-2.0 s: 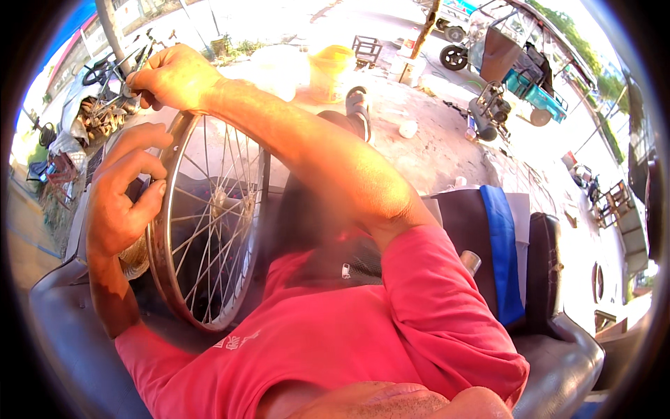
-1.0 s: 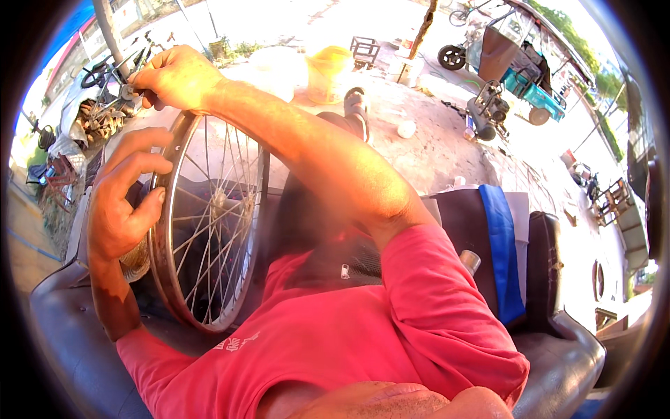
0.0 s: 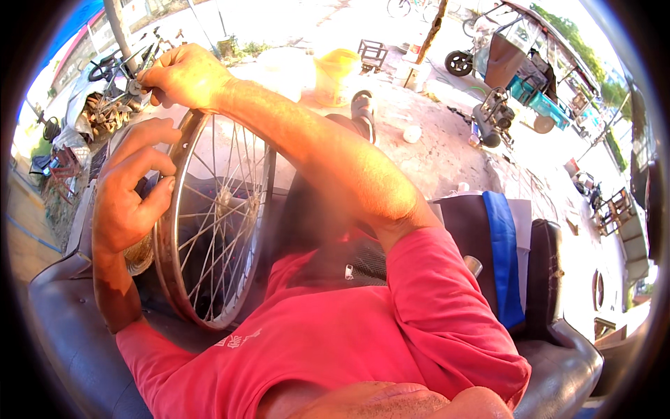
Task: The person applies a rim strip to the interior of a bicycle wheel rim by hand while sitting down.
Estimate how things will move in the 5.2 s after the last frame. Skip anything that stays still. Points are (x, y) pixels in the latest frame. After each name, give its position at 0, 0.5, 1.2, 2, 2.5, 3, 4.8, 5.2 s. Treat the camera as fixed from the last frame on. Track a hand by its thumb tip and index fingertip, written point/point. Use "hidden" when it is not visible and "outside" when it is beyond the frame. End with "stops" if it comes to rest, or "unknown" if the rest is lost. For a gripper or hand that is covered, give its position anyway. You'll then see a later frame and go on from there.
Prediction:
spoked metal bicycle wheel rim: (218, 208) (217, 207) (215, 209) (207, 213) (202, 219) (203, 225) (197, 236) (198, 238)
left hand: (159, 182)/(163, 170) (161, 183)/(163, 171) (165, 183)/(164, 172) (170, 183)/(170, 172) (174, 178)/(171, 170) (175, 180)/(170, 173) (180, 174)/(175, 171) (183, 176)/(179, 171)
right hand: (143, 83)/(151, 98) (145, 80)/(151, 96) (142, 82)/(151, 96) (145, 74)/(155, 93) (146, 72)/(156, 89) (155, 72)/(159, 85) (165, 64)/(163, 77) (168, 58)/(166, 71)

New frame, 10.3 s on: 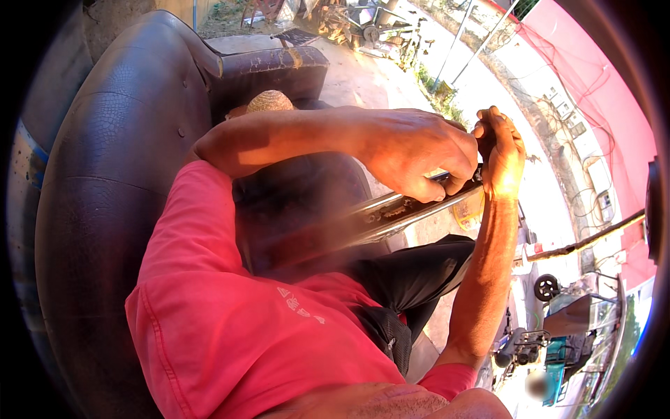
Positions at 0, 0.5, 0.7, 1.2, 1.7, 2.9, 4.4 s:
spoked metal bicycle wheel rim: (364, 222) (364, 222) (364, 221) (365, 221) (365, 222) (389, 205) (393, 205)
left hand: (434, 191)/(436, 185) (433, 190)/(436, 185) (433, 189)/(437, 184) (433, 189)/(436, 184) (434, 191)/(435, 185) (414, 153)/(425, 154) (415, 167)/(438, 157)

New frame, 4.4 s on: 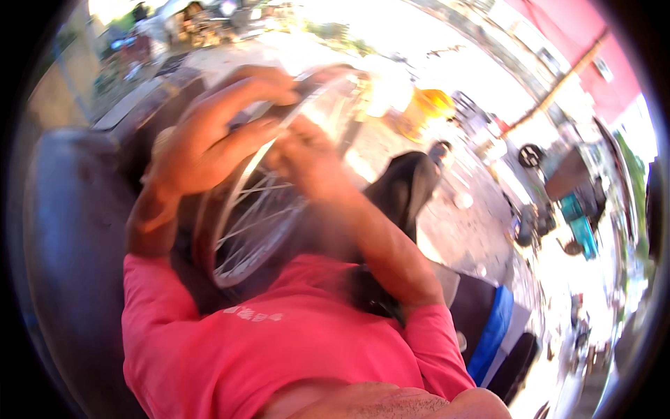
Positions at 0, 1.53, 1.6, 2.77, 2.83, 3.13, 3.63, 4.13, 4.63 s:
spoked metal bicycle wheel rim: (278, 176) (313, 183) (312, 183) (309, 178) (308, 178) (311, 179) (309, 177) (292, 187) (294, 181)
left hand: (268, 130)/(286, 103) (242, 172)/(252, 108) (241, 172)/(251, 109) (241, 175)/(258, 115) (242, 176)/(259, 116) (249, 180)/(262, 117) (257, 179)/(261, 105) (255, 178)/(251, 89) (264, 173)/(252, 82)
right hand: (275, 134)/(264, 134) (241, 142)/(242, 143) (240, 144)/(241, 146) (248, 141)/(244, 144) (248, 142)/(245, 146) (254, 138)/(248, 146) (279, 143)/(285, 143) (268, 143)/(273, 122) (267, 149)/(262, 131)

